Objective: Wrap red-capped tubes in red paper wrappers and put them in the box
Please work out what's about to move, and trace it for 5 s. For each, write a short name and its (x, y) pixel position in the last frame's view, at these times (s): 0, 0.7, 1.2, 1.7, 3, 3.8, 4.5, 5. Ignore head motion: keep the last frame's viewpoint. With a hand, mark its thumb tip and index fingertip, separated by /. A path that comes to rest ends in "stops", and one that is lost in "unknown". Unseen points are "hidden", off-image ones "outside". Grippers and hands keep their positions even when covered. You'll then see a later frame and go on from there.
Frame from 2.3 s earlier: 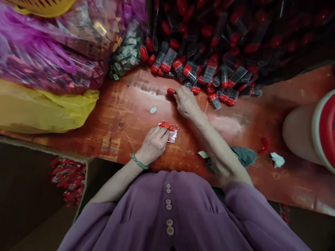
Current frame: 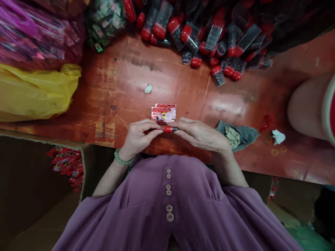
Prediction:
clear tube with red cap: (172, 130) (169, 133) (168, 127) (166, 125) (166, 121) (168, 129) (164, 146) (154, 145)
red printed wrapper: (162, 128) (160, 132) (156, 125) (151, 117) (150, 109) (153, 117) (151, 138) (145, 142)
left hand: (163, 131)/(163, 130) (165, 134)/(166, 133) (157, 127)/(158, 117) (161, 124)/(161, 125) (162, 117)/(160, 114) (167, 127)/(165, 126) (161, 148)/(166, 140) (148, 149)/(161, 135)
right hand: (174, 133)/(164, 129) (169, 134)/(160, 134) (173, 124)/(166, 123) (166, 132)/(160, 118) (166, 127)/(164, 113) (168, 136)/(167, 125) (169, 153)/(168, 139) (160, 154)/(165, 139)

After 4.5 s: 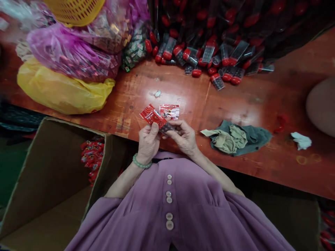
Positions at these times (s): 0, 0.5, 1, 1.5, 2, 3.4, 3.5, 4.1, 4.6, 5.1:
clear tube with red cap: (163, 126) (155, 125) (156, 120) (151, 123) hidden hidden hidden hidden hidden hidden
clear tube with red cap: (217, 82) (217, 82) (217, 82) (217, 82) (217, 82) (205, 88) (203, 87) (193, 109) (186, 103) (186, 108)
left hand: (159, 121)/(166, 124) (149, 121)/(162, 119) (156, 120)/(166, 122) (151, 124)/(160, 124) unknown
right hand: (167, 132)/(168, 124) (159, 132)/(166, 124) (158, 128)/(168, 123) (153, 134)/(162, 132) (174, 118)/(171, 112) (203, 88)/(205, 84) (199, 90)/(199, 88) (192, 111)/(189, 107) (184, 104)/(181, 104) (184, 109)/(182, 108)

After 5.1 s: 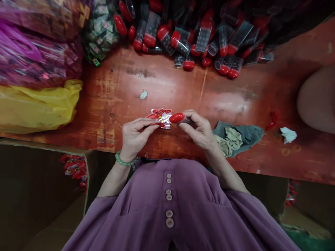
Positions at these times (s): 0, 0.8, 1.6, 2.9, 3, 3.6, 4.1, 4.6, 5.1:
clear tube with red cap: (180, 119) (174, 130) (169, 121) (168, 134) (167, 135) (167, 135) (163, 120) (152, 120) (150, 116)
red printed wrapper: (157, 121) (158, 127) (160, 130) (160, 137) (160, 137) (159, 139) (146, 119) (140, 116) (137, 113)
left hand: (158, 124)/(158, 124) (159, 130)/(161, 128) (164, 133)/(163, 135) (165, 138)/(164, 138) (165, 139)/(165, 138) (167, 140)/(170, 134) (153, 126)/(153, 124) (150, 121)/(148, 121) (148, 122)/(151, 126)
right hand: (178, 123)/(175, 119) (172, 134)/(174, 130) (169, 126)/(175, 121) (171, 137)/(169, 135) (170, 138)/(168, 136) (166, 142)/(165, 138) (160, 123)/(160, 118) (157, 127)/(152, 120) (154, 125)/(150, 112)

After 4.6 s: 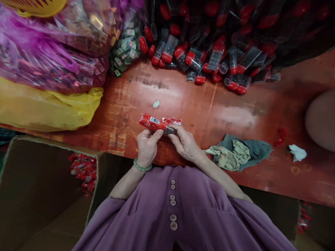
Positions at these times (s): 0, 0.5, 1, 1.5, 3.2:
red printed wrapper: (152, 123) (150, 120) (148, 119) (158, 119) (80, 177)
left hand: (164, 129)/(160, 128) (163, 130)/(163, 133) (162, 126)/(160, 128) (169, 125)/(167, 128) (94, 173)/(85, 169)
right hand: (169, 136)/(165, 128) (167, 134)/(164, 121) (163, 134)/(160, 117) (170, 133)/(166, 118) (223, 153)/(220, 154)

